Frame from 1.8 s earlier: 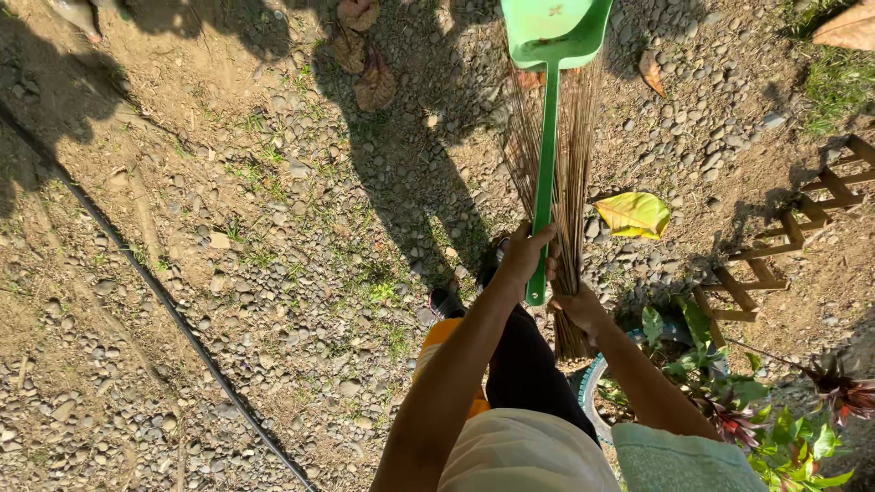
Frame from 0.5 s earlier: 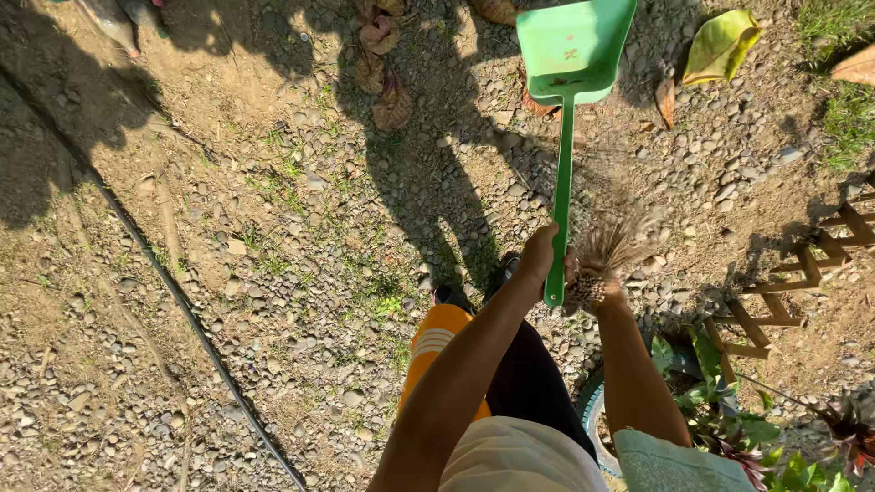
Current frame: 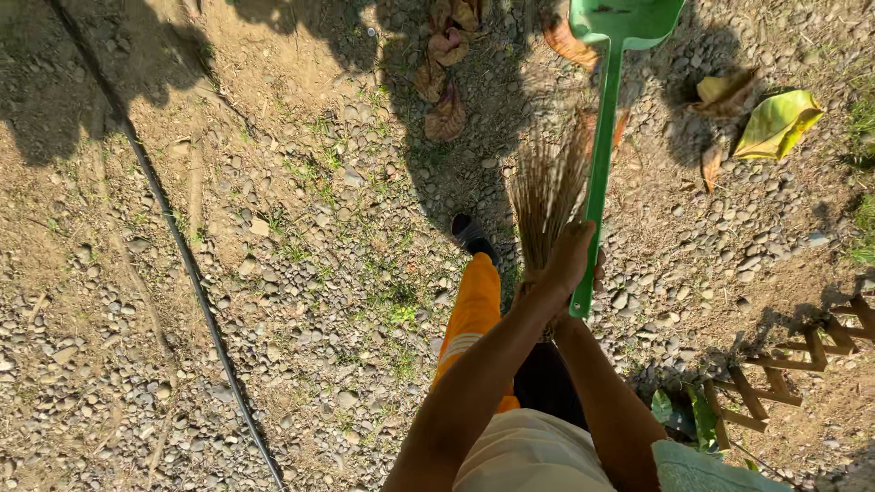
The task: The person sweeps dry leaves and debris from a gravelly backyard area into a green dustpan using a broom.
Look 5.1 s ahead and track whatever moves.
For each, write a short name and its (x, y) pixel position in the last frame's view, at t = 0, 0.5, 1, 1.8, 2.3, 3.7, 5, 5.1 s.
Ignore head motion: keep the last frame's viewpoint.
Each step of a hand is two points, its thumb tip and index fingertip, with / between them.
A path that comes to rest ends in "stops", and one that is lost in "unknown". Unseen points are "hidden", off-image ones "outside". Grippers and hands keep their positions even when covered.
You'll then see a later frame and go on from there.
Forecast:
green long-handled dustpan: (615, 49) outside outside outside outside outside outside outside
brown stick broom: (544, 212) (478, 126) (578, 103) (428, 95) (433, 76) outside outside outside
left hand: (590, 221)/(595, 234) (524, 146)/(521, 156) (497, 121)/(497, 131) (498, 72)/(492, 79) outside/(496, 8) outside outside outside
right hand: (533, 270)/(524, 280) (452, 204)/(452, 215) (538, 172)/(542, 178) (442, 152)/(440, 157) (446, 111)/(441, 120) (414, 2)/(408, 9) outside outside

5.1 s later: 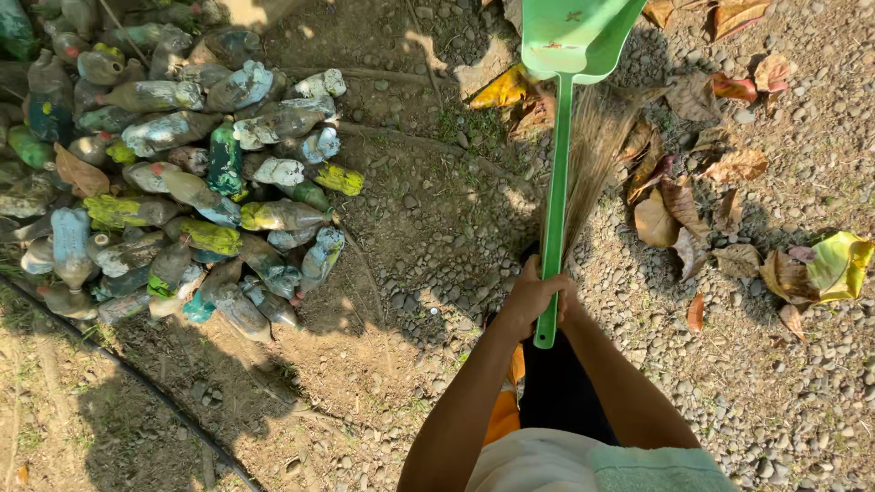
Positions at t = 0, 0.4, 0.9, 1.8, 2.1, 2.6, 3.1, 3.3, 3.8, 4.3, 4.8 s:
green long-handled dustpan: (566, 77) (591, 22) outside outside outside outside outside outside outside outside outside
brown stick broom: (585, 178) (491, 185) (479, 158) (563, 87) (647, 71) (674, 99) (691, 127) (706, 239) (731, 192) (734, 159) (731, 161)
round tan leaf: (655, 221) (655, 221) (655, 221) (655, 221) (655, 221) (655, 221) (655, 221) (655, 221) (692, 167) (687, 147) (719, 116)
left hand: (569, 275)/(557, 262) (603, 179)/(594, 180) (647, 115)/(634, 112) (613, 40)/(596, 43) (627, 41)/(618, 40) (681, 60)/(672, 56) (734, 91)/(724, 86) (759, 95)/(753, 86) (780, 116)/(774, 108) (821, 92)/(811, 88) (842, 88)/(833, 84)
right hand: (549, 259)/(537, 264) (524, 201)/(517, 211) (521, 175)/(513, 185) (578, 146)/(567, 159) (607, 137)/(611, 142) (613, 157)/(615, 168) (630, 188)/(645, 200) (627, 246)/(632, 262) (665, 212)/(661, 219) (698, 173)/(684, 170) (688, 163)/(671, 166)

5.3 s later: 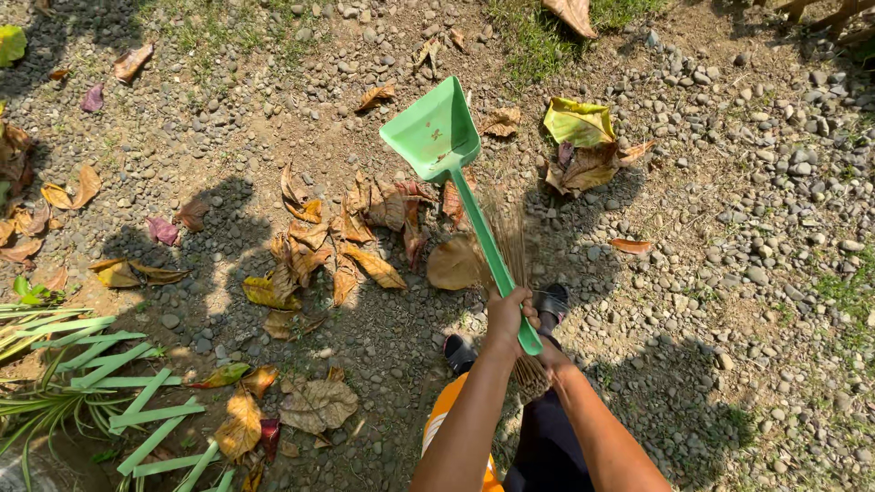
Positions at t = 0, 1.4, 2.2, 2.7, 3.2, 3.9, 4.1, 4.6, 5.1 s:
green long-handled dustpan: (454, 169) (510, 65) (476, 28) (439, 15) (421, 12) (414, 42) (414, 45) (408, 51) (380, 101)
brown stick broom: (514, 273) (677, 177) (634, 141) (608, 128) outside outside outside (541, 9) (494, 25)
large yellow-green leaf: (578, 122) (580, 87) (575, 18) (465, 3) (442, 78) stops
folded triangular brown leaf: (570, 15) (570, 15) (570, 15) (570, 15) (570, 15) (570, 15) (487, 13) (420, 16) (421, 15)
left hand: (525, 288)/(519, 286) (580, 164)/(574, 171) (566, 106)/(565, 121) (543, 86)/(550, 101) (528, 67)/(535, 78) (530, 64)/(542, 72) (531, 63)/(542, 72) (528, 64)/(543, 72) (507, 89)/(522, 93)
right hand: (521, 337)/(516, 340) (750, 263)/(761, 245) (668, 194)/(679, 196) (650, 171)/(660, 162) (690, 46)/(707, 40) outside outside (597, 38)/(598, 46) (553, 64)/(547, 64)

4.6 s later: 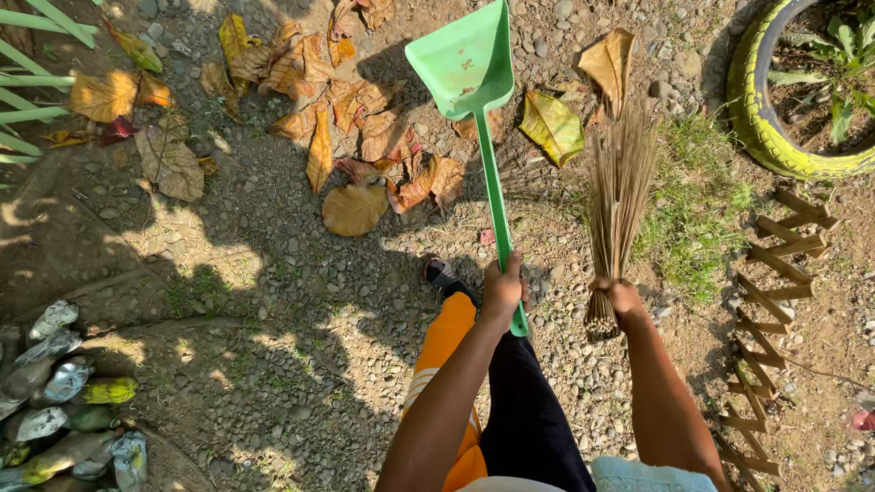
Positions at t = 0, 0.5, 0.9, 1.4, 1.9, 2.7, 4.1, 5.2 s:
green long-handled dustpan: (479, 112) (406, 111) (350, 110) (307, 111) (279, 115) (220, 124) (133, 63) outside
brown stick broom: (615, 219) (568, 183) (553, 195) (530, 261) (442, 203) (397, 285) (329, 107) (145, 153)
round tan leaf: (354, 209) (354, 209) (354, 209) (354, 209) (354, 209) (346, 180) outside outside
left hand: (514, 251)/(517, 267) (474, 244)/(483, 258) (437, 233)/(451, 239) (407, 227)/(424, 235) (379, 227)/(395, 235) (335, 228)/(353, 227) (256, 147)/(280, 154) (76, 179)/(114, 186)
right hand: (597, 291)/(596, 292) (544, 265)/(552, 254) (543, 294)/(563, 274) (514, 320)/(516, 318) (456, 267)/(455, 263) (428, 348)/(436, 339) (359, 200)/(368, 195) (161, 183)/(162, 196)

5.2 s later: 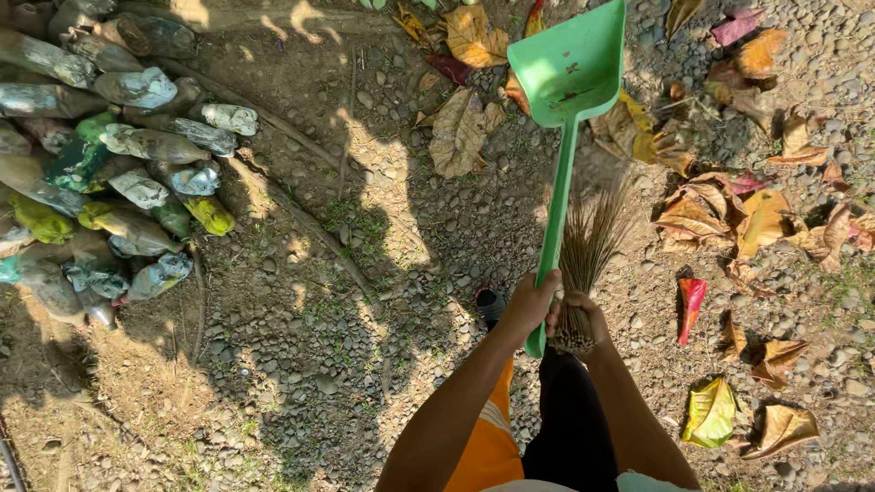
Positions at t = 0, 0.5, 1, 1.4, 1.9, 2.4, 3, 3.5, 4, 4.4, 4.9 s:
green long-handled dustpan: (570, 120) (502, 82) (495, 32) outside outside outside outside outside outside outside outside
brown stick broom: (582, 267) (409, 251) (446, 210) (467, 160) (472, 121) (464, 98) (371, 76) (474, 55) (554, 11) (614, 49) (646, 48)
large grey-brown veined leaf: (459, 131) (459, 131) (474, 86) (717, 48) (717, 48) (717, 48) (717, 48) outside hidden hidden hidden
broad orange leaf: (474, 37) (474, 37) (474, 37) (474, 37) (474, 37) (474, 37) (484, 16) hidden hidden hidden hidden
left hand: (554, 270)/(553, 283) (542, 232)/(544, 243) (527, 188)/(528, 200) (540, 138)/(539, 153) (543, 118)/(539, 133) (506, 89)/(505, 104) (454, 47)/(450, 67) (487, 33)/(482, 54) (544, 6)/(536, 26) outside/(575, 1) outside
right hand: (566, 295)/(554, 301) (455, 297)/(448, 291) (457, 268)/(454, 253) (428, 248)/(428, 223) (428, 190)/(434, 176) (406, 167)/(413, 168) (359, 112)/(363, 119) (402, 100)/(400, 109) (504, 67)/(495, 74) (567, 84)/(554, 91) (572, 82)/(566, 100)

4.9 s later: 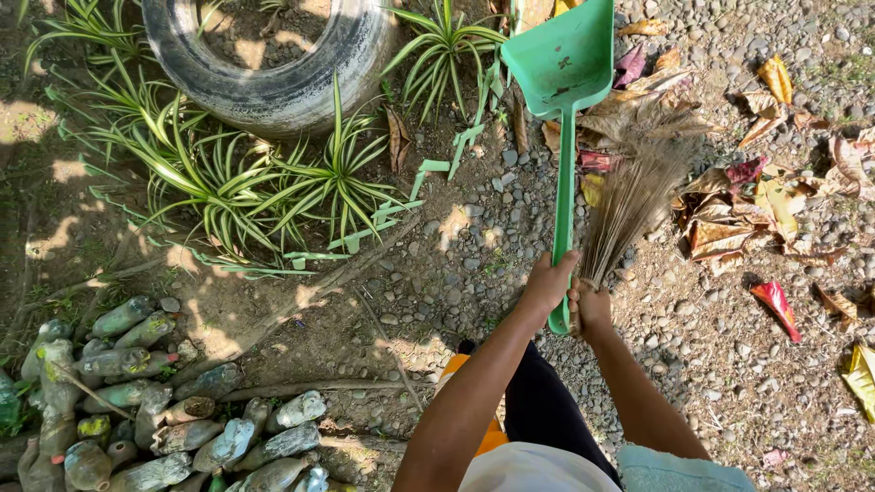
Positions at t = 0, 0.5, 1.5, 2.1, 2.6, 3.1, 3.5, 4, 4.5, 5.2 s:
green long-handled dustpan: (567, 109) outside (408, 0) outside (563, 27) outside outside outside outside outside
brown stick broom: (615, 221) (487, 158) (404, 136) (449, 104) (509, 130) (602, 144) (527, 155) outside outside outside
left hand: (574, 251)/(569, 262) (528, 168)/(527, 179) (410, 151)/(413, 163) (422, 109)/(426, 124) (510, 156)/(508, 165) (519, 112)/(517, 120) (508, 87)/(505, 97) (509, 70)/(518, 89) (524, 66)/(537, 82) (486, 90)/(481, 97)
right hand: (577, 280)/(578, 287) (460, 257)/(455, 260) (365, 215)/(372, 197) (395, 218)/(414, 207) (455, 218)/(468, 218) (518, 202)/(532, 205) (501, 179)/(496, 185) (565, 4)/(539, 11) outside/(548, 0) (545, 33)/(536, 35)

